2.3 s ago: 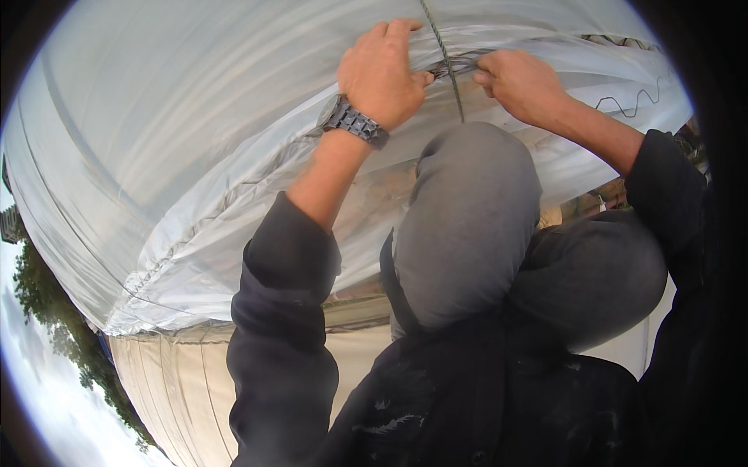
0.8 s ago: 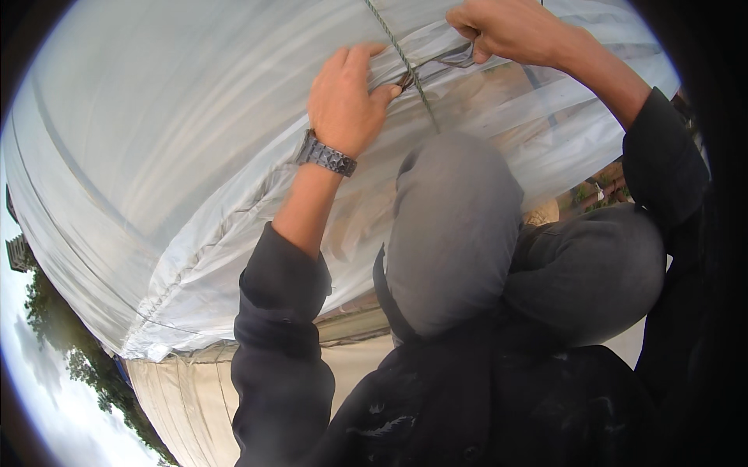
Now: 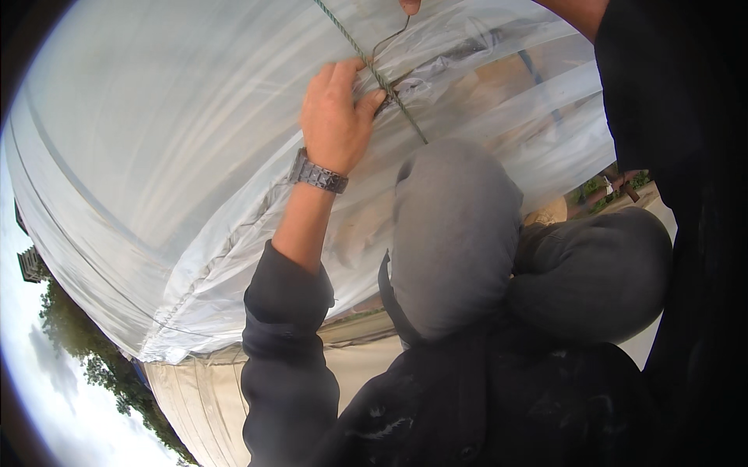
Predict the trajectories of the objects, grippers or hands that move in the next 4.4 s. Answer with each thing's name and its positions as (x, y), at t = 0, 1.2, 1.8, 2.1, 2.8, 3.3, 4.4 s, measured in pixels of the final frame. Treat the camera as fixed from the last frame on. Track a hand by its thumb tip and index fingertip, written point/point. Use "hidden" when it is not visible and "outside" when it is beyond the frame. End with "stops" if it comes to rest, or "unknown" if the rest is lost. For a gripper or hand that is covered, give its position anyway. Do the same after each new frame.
black zigzag spring wire: (407, 21) (518, 20) (509, 23) (505, 22) (463, 37) (539, 15) (582, 27)
left hand: (380, 94)/(366, 64) (390, 92)/(370, 62) (395, 69)/(386, 32) (436, 70)/(441, 47) (431, 62)/(424, 50) (431, 63)/(426, 48) (475, 46)/(447, 35)
right hand: (424, 24)/(463, 26) (448, 65)/(495, 47) (450, 51)/(490, 36) (455, 46)/(489, 31) (436, 34)/(464, 16) (495, 24)/(521, 23) (501, 25)/(525, 31)

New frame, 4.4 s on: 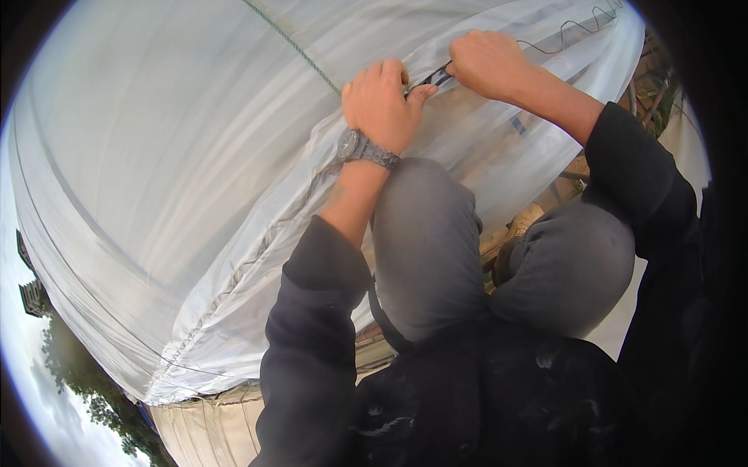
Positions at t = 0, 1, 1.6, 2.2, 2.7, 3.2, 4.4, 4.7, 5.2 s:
black zigzag spring wire: (520, 44) (487, 30) (547, 1) (540, 55) (572, 26) (574, 20) (566, 3) (593, 27) (582, 48)
left hand: (427, 87)/(402, 83) (454, 75)/(428, 63) (455, 65)/(429, 63) (481, 51)/(454, 43) (490, 44)/(467, 30) (490, 29)/(483, 21) (482, 27)/(467, 27) (480, 28)/(466, 28) (488, 35)/(467, 31)
right hand: (448, 63)/(470, 63) (471, 47)/(474, 27) (491, 24)/(506, 20) (507, 36)/(517, 51) (512, 35)/(523, 32) (537, 35)/(546, 25) (532, 5)/(550, 7) (540, 9)/(553, 22) (539, 38)/(557, 49)

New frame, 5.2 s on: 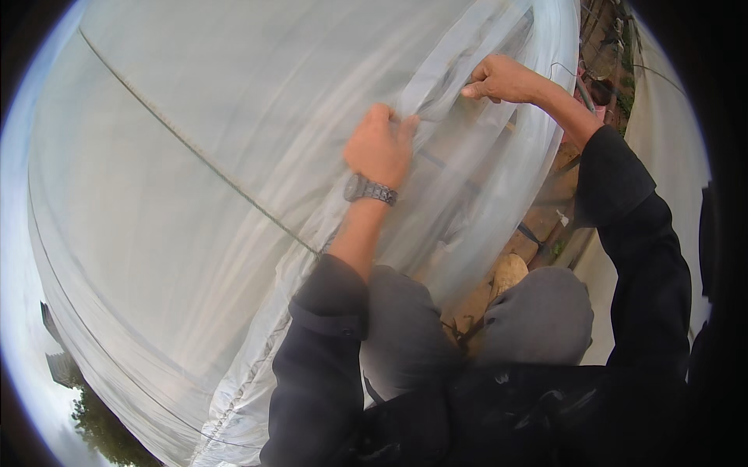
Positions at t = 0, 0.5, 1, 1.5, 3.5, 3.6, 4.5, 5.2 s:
black zigzag spring wire: (512, 79) (437, 44) (511, 61) (506, 88) (503, 34) (499, 32) (504, 33) (498, 20)
left hand: (411, 118)/(391, 123) (419, 118)/(394, 123) (427, 118)/(398, 117) (439, 99)/(410, 89) (456, 86)/(427, 80) (455, 88)/(427, 79) (455, 73)/(430, 76) (454, 70)/(431, 75)
right hand: (465, 92)/(488, 94) (432, 77)/(450, 50) (445, 85)/(481, 83) (453, 65)/(483, 97) (470, 62)/(488, 56) (463, 62)/(477, 56) (483, 70)/(490, 57) (475, 43)/(478, 27)

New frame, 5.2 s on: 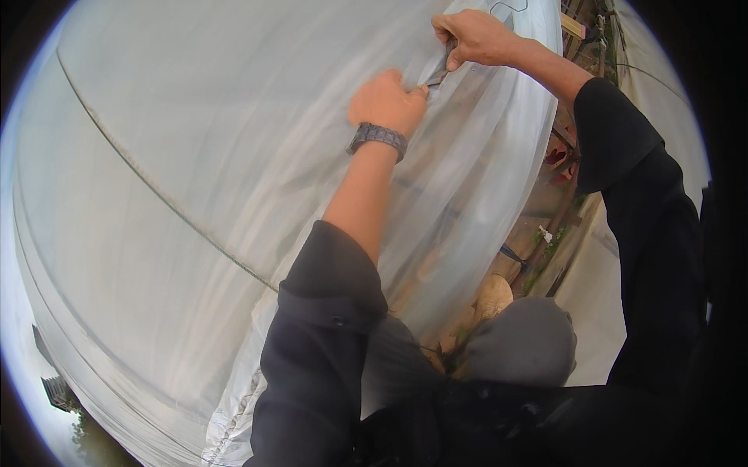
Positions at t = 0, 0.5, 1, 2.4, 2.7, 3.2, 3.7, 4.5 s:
black zigzag spring wire: (473, 29) (496, 28) (486, 45) (474, 19) (464, 8) outside stops
left hand: (425, 90)/(400, 97) (433, 75)/(403, 85) (435, 69)/(408, 78) (451, 43)/(424, 46) (449, 42)/(424, 44) (448, 41)/(423, 44) (442, 34)/(412, 41) (425, 54)/(400, 59)
right hand: (448, 56)/(451, 38) (454, 36)/(467, 34) (454, 46)/(471, 55) (471, 18)/(462, 3) (462, 7)/outside (517, 34)/(512, 15) (630, 213)/(639, 196) (634, 267)/(642, 249)

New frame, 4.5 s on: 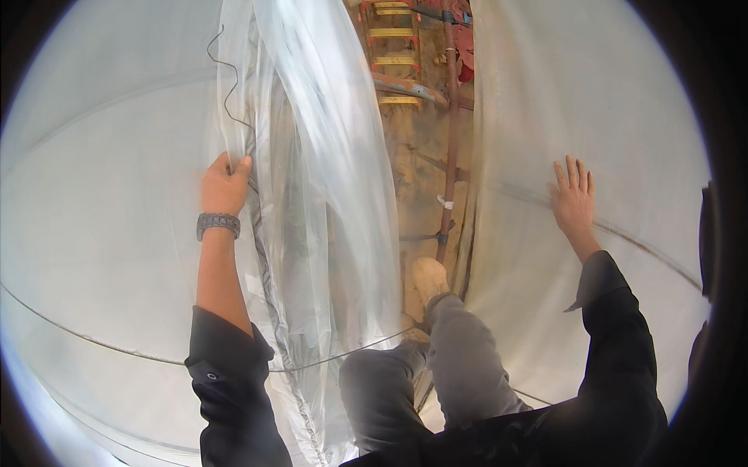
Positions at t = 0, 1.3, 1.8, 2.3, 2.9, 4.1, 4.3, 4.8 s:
translucent plastic sheet: (310, 193) (310, 193) (310, 193) (310, 193) (310, 193) (340, 141) (354, 141) (344, 88)
left hand: (247, 159)/(235, 176) (243, 187)/(233, 197) (245, 193)/(234, 200) (253, 205)/(243, 215) (265, 206)/(254, 213) (279, 206)/(269, 213) (281, 202)/(272, 209) (288, 189)/(281, 191)

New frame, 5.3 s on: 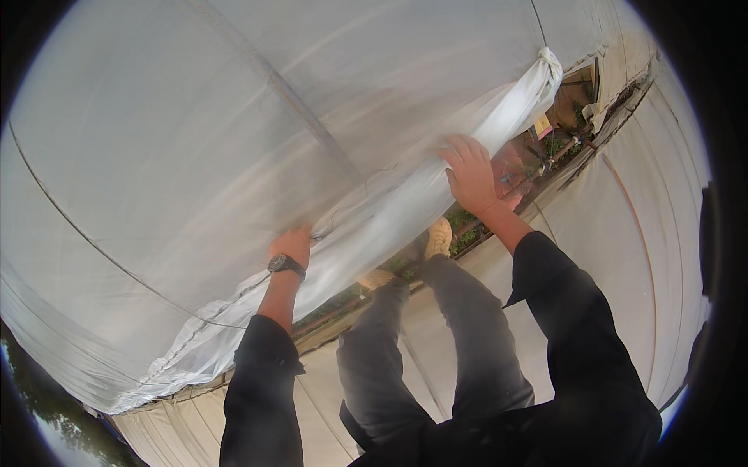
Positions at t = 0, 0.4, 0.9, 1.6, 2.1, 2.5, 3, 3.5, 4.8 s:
black zigzag spring wire: (348, 201) (348, 201) (348, 201) (348, 201) (355, 201) (351, 205) (353, 204) (353, 202) (354, 185)
translucent plastic sheet: (386, 210) (378, 221) (366, 220) (341, 235) (349, 239) (343, 245) (349, 243) (351, 239) (360, 232)
left hand: (311, 238)/(304, 234) (316, 237)/(307, 233) (313, 236)/(298, 237) (315, 220)/(295, 225) (324, 207)/(309, 214) (327, 209)/(311, 211) (335, 212)/(314, 211) (330, 203)/(314, 209) (353, 197)/(332, 197)
right hand: (451, 169)/(442, 153) (462, 187)/(444, 174) (435, 195)/(426, 184) (377, 181)/(373, 179) (368, 193)/(357, 193) (374, 201)/(357, 198) (374, 202)/(356, 197) (375, 206)/(358, 199) (361, 170)/(357, 173)

